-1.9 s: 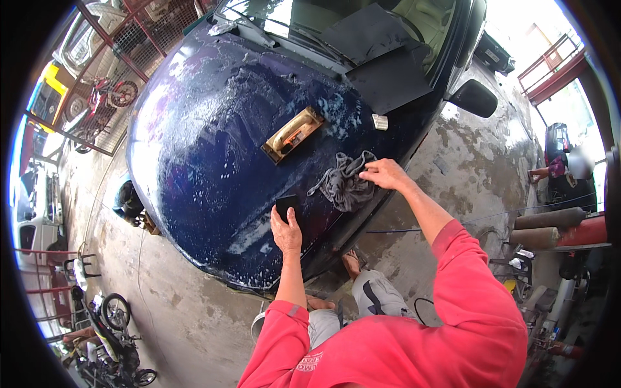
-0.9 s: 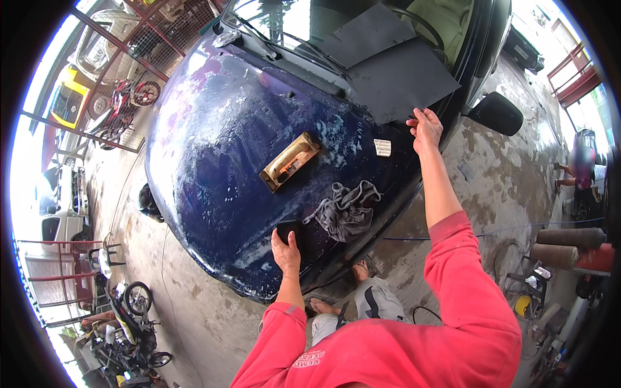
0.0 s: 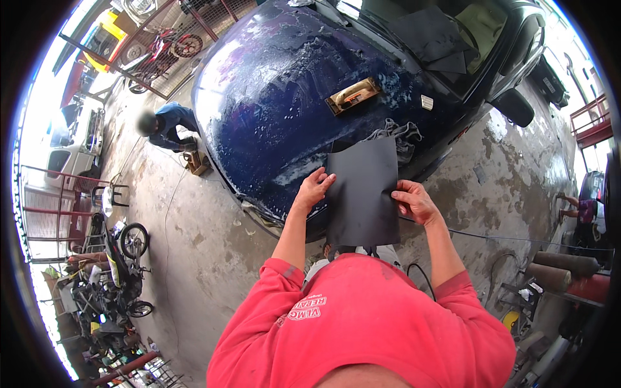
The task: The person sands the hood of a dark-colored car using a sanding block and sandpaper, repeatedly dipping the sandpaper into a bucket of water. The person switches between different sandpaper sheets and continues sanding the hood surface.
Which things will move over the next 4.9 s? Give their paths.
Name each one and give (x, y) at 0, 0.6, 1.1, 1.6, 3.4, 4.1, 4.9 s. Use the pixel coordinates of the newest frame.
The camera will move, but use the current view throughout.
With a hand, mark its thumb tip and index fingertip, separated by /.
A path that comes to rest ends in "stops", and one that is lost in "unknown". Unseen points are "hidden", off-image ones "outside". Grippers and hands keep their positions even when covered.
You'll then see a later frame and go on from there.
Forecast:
black sandpaper with tan backing: (362, 192) (332, 165) (349, 146) (343, 150) (356, 197) (331, 214) (332, 213)
left hand: (333, 174)/(322, 170) (330, 196)/(329, 180) (310, 173)/(282, 159) (306, 182)/(295, 164) (329, 202)/(329, 200) (310, 198)/(308, 196) (302, 204)/(300, 204)
right hand: (392, 193)/(389, 189) (380, 156)/(334, 158) (394, 144)/(370, 139) (384, 156)/(378, 143) (369, 178)/(363, 180) (324, 196)/(322, 194) (333, 194)/(328, 186)

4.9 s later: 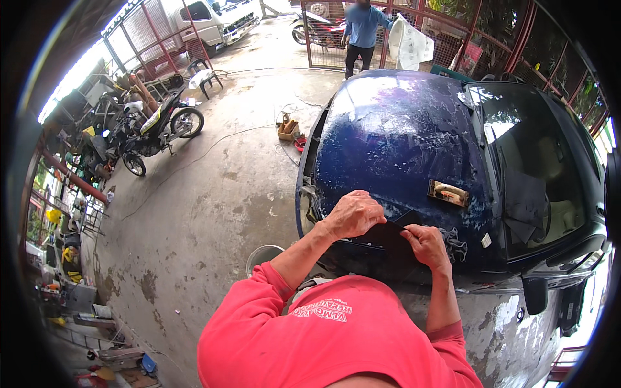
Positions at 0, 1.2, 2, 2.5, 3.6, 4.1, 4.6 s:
black sandpaper with tan backing: (386, 244) (373, 232) (388, 246) (375, 270) (358, 252) (415, 265) (445, 329)
half sheet of sandpaper: hidden hidden hidden hidden hidden (312, 246) (369, 133)
left hand: (380, 219)/(378, 219) (355, 194)/(359, 201) (377, 234)/(379, 230) (384, 239)/(384, 238) (318, 228)/(318, 236) (287, 232)/(289, 236) (381, 148)/(373, 144)
right hand: (401, 233)/(400, 226) (416, 232)/(410, 229) (383, 234)/(383, 225) (387, 243)/(383, 241) (395, 242)/(387, 250) (435, 269)/(426, 268) (449, 332)/(450, 332)

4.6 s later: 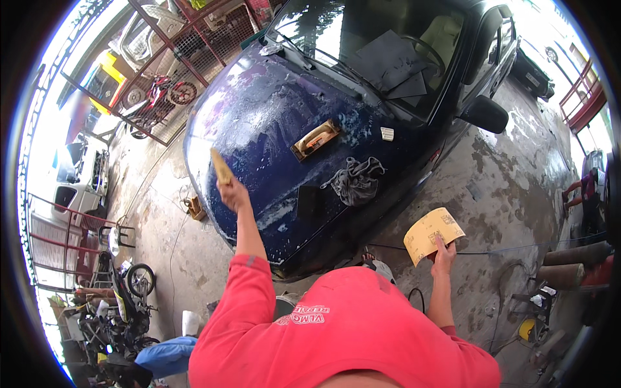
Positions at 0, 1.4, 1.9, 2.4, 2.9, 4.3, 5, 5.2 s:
black sandpaper with tan backing: (433, 235) (306, 236) (319, 233) (321, 227) (352, 234) (347, 232) (338, 230) (366, 211)
half sheet of sandpaper: (221, 168) (328, 63) (328, 63) (328, 63) (328, 63) (328, 63) (328, 63) hidden
quarter sheet of tan-backed sandpaper: hidden hidden hidden hidden hidden (389, 230) (369, 70) (369, 70)
left hand: (230, 176)/(223, 179) (284, 228)/(287, 225) (299, 225)/(300, 224) (303, 224)/(300, 224) (335, 235)/(337, 232) (339, 203)/(342, 208) (313, 235)/(318, 233) (344, 201)/(345, 204)
right hand: (438, 235)/(441, 230) (310, 228)/(311, 222) (334, 227)/(331, 231) (339, 222)/(336, 222) (374, 234)/(363, 222) (399, 212)/(396, 212) (359, 175)/(346, 187) (372, 212)/(367, 208)

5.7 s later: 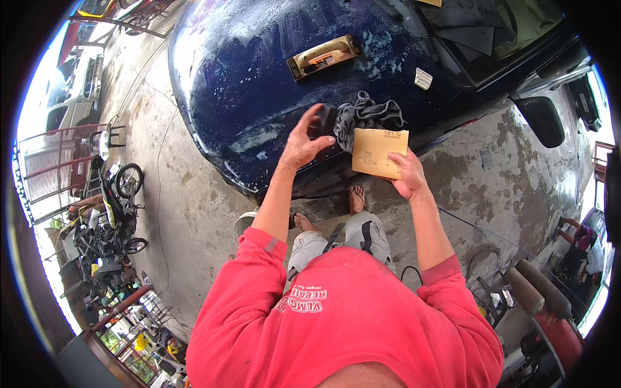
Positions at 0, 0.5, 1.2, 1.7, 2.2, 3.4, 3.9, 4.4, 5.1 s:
black sanding block: (322, 121) (319, 176) (304, 192) (252, 219) (273, 231) (288, 146) (293, 137) (297, 123) (369, 78)
gray rag: (367, 115) (367, 115) (367, 115) (367, 115) (371, 107) (417, 110) (412, 110) stops
black sandpaper with tan backing: (379, 153) (333, 143) (312, 184) (253, 214) (275, 231) (288, 147) (293, 138) (298, 124) (370, 76)
left hand: (331, 142)/(318, 106) (308, 164)/(321, 149) (315, 217)/(305, 174) (263, 220)/(258, 213) (264, 229)/(272, 227) (293, 159)/(299, 138) (291, 149)/(297, 127) (296, 135)/(306, 117) (364, 96)/(376, 82)
right hand: (388, 154)/(386, 140) (347, 148)/(330, 149) (310, 184)/(307, 170) (339, 140)/(354, 120) (358, 105)/(380, 95) (398, 110)/(407, 109) (392, 107)/(401, 107) (394, 106)/(403, 107) (397, 106)/(406, 106)

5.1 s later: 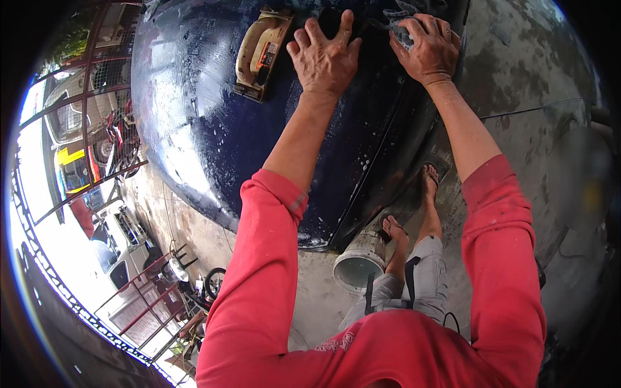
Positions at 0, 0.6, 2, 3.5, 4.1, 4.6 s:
black sanding block: (332, 27) (335, 108) (366, 46) outside (327, 104) (333, 133)
gray rag: (412, 23) (414, 17) (414, 12) outside outside (414, 8)
black sandpaper with tan backing: (332, 27) (337, 107) (366, 46) outside (330, 104) (335, 132)
left hand: (349, 53)/(344, 26) (349, 125)/(324, 82) (384, 67)/(363, 28) outside (337, 126)/(325, 87) (348, 149)/(339, 115)
right hand: (393, 34)/(402, 25) (393, 35)/(401, 26) (400, 28)/(408, 19) (391, 8)/outside (391, 6)/outside (396, 15)/(405, 6)

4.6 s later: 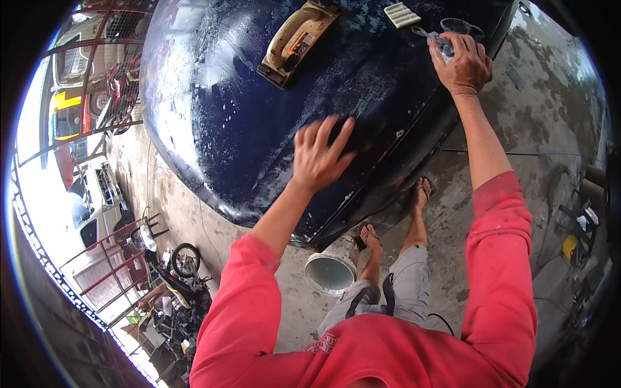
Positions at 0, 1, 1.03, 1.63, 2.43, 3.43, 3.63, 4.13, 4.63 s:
black sanding block: (344, 136) (335, 142) (320, 163) (302, 175) (398, 59) (408, 26) (388, 72) (405, 37) (412, 23)
gray rag: (451, 41) (440, 26) (449, 32) (455, 29) (446, 34) (467, 31) (471, 35) (468, 37) (465, 27)
black sandpaper with tan backing: (346, 136) (337, 142) (322, 163) (304, 175) (398, 59) (408, 26) (388, 72) (405, 37) (412, 23)
left hand: (354, 154)/(356, 120) (368, 136)/(369, 101) (356, 149)/(356, 114) (323, 185)/(318, 151) (400, 89)/(395, 53) (415, 59)/(410, 26) (401, 90)/(398, 52) (418, 62)/(415, 26) (422, 49)/(417, 13)
right hand: (431, 41)/(442, 35) (422, 33)/(435, 25) (427, 33)/(440, 27) (438, 30)/(451, 26) (431, 32)/(442, 25) (456, 22)/(467, 23) (463, 25)/(475, 26) (459, 31)/(473, 27) (454, 26)/(471, 22)

